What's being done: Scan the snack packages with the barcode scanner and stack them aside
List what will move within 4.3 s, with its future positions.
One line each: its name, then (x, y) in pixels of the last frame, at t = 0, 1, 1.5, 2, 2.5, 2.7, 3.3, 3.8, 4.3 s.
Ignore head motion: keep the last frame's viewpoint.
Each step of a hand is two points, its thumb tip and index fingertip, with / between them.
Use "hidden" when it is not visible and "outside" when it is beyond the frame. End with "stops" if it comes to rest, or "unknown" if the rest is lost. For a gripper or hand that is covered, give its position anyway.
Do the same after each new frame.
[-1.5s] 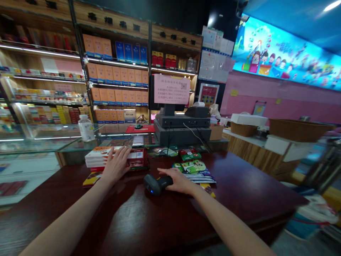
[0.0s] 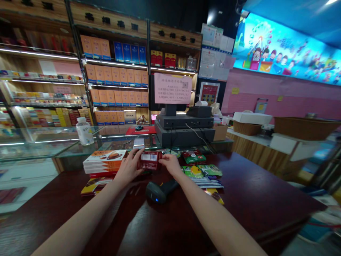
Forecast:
green snack packet with red back: (148, 161) (142, 156) (139, 162) stops
left hand: (143, 167)/(144, 149) (127, 160)/(132, 159) (128, 163)/(133, 163) (135, 168)/(138, 164) (137, 167)/(138, 163) (145, 165)/(146, 160) (176, 161)/(178, 157) (187, 161)/(186, 155) (187, 162)/(186, 157)
right hand: (159, 161)/(160, 161) (156, 154)/(152, 156) (147, 165)/(148, 158) (146, 165)/(147, 159) (150, 164)/(151, 158) (160, 162)/(159, 157) (192, 158)/(190, 154) (201, 157)/(199, 153) (200, 156)/(199, 153)

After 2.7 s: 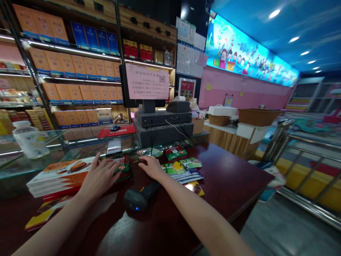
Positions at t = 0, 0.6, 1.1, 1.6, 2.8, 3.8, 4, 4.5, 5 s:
green snack packet with red back: (175, 151) (175, 151) (175, 154) (174, 154) (163, 160) (140, 157) (136, 157) (129, 154) (124, 156)
left hand: (121, 171)/(122, 165) (157, 161)/(159, 156) (169, 159)/(168, 153) (169, 160)/(168, 154) (155, 165)/(158, 158) (127, 169)/(131, 160) (121, 172)/(127, 160) (114, 172)/(118, 158) (108, 171)/(112, 158)
right hand: (139, 165)/(138, 159) (173, 155)/(171, 151) (182, 152)/(180, 149) (181, 151)/(180, 149) (170, 166)/(168, 154) (153, 167)/(148, 151) (150, 168)/(144, 151) (147, 162)/(140, 147) (142, 162)/(136, 149)

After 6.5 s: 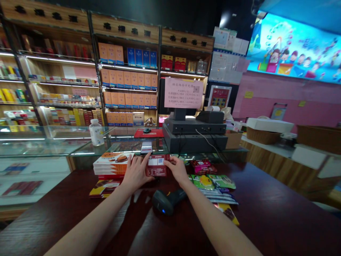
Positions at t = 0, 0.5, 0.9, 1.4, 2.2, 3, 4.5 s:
black handheld barcode scanner: (168, 201) (168, 201) (168, 201) (167, 199) (159, 177) (159, 189) (165, 194)
green snack packet with red back: (156, 166) (155, 166) (151, 166) (147, 167) (139, 168) (133, 169) (151, 169)
left hand: (153, 176)/(150, 153) (150, 173)/(152, 155) (147, 173)/(148, 155) (142, 174)/(144, 157) (132, 175)/(135, 156) (128, 175)/(130, 157) (145, 176)/(146, 157)
right hand: (164, 161)/(165, 162) (165, 163)/(165, 162) (174, 178)/(170, 168) (179, 205)/(168, 184) (167, 186)/(160, 165) (169, 195)/(159, 175) (162, 170)/(163, 171)

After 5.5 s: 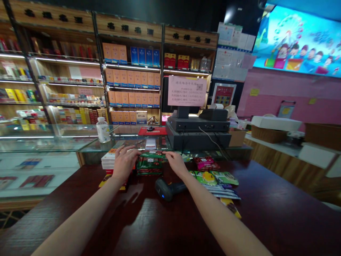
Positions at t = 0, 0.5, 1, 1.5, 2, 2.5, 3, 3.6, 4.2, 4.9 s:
pink snack packet with red back: (205, 163) (205, 163) (205, 163) (205, 163) (205, 163) (205, 163) (204, 159) (176, 154) (158, 156) (154, 159)
left hand: (138, 155)/(140, 155) (137, 162)/(143, 163) (137, 165)/(143, 167) (157, 159)/(164, 156) (192, 162)/(195, 155) (200, 164)/(199, 162) (197, 165)/(197, 158) (166, 163)/(166, 149) (147, 166)/(148, 151) (148, 163)/(147, 160)
right hand: (167, 154)/(162, 153) (159, 163)/(160, 156) (160, 166)/(158, 157) (176, 164)/(175, 154) (210, 164)/(208, 156) (212, 165)/(210, 160) (213, 168)/(210, 157) (188, 164)/(185, 150) (172, 166)/(168, 152) (169, 161)/(167, 161)

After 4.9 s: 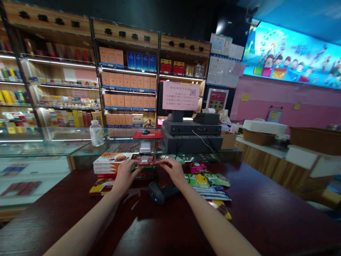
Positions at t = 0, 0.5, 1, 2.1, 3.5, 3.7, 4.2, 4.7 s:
left hand: (141, 167)/(140, 164) (143, 161)/(139, 160) (145, 173)/(144, 149) (135, 173)/(141, 156) (136, 172)/(142, 155) (140, 172)/(145, 155) (146, 174)/(149, 157) (140, 164)/(139, 159)
right hand: (162, 164)/(160, 164) (160, 160)/(162, 161) (160, 158)/(163, 160) (169, 200)/(161, 181) (168, 197)/(160, 178) (165, 174)/(163, 163) (157, 169)/(158, 165) (161, 165)/(160, 163)

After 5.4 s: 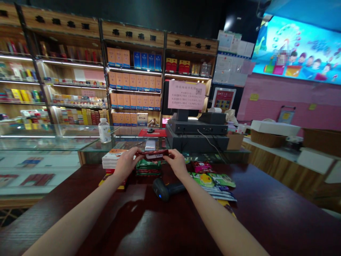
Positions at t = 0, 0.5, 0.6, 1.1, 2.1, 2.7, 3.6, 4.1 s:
pink snack packet with red back: (202, 167) (202, 167) (202, 167) (202, 167) (202, 167) (202, 167) (203, 166) (188, 157)
left hand: (142, 155)/(141, 155) (139, 160)/(140, 161) (139, 161)/(140, 162) (141, 163)/(143, 162) (155, 163)/(158, 157) (194, 166)/(195, 160) unknown
right hand: (165, 155)/(163, 153) (157, 168)/(158, 155) (157, 167)/(158, 155) (159, 167)/(156, 157) (165, 166)/(163, 156) (201, 165)/(197, 159) (209, 164)/(206, 163) (197, 162)/(193, 154)

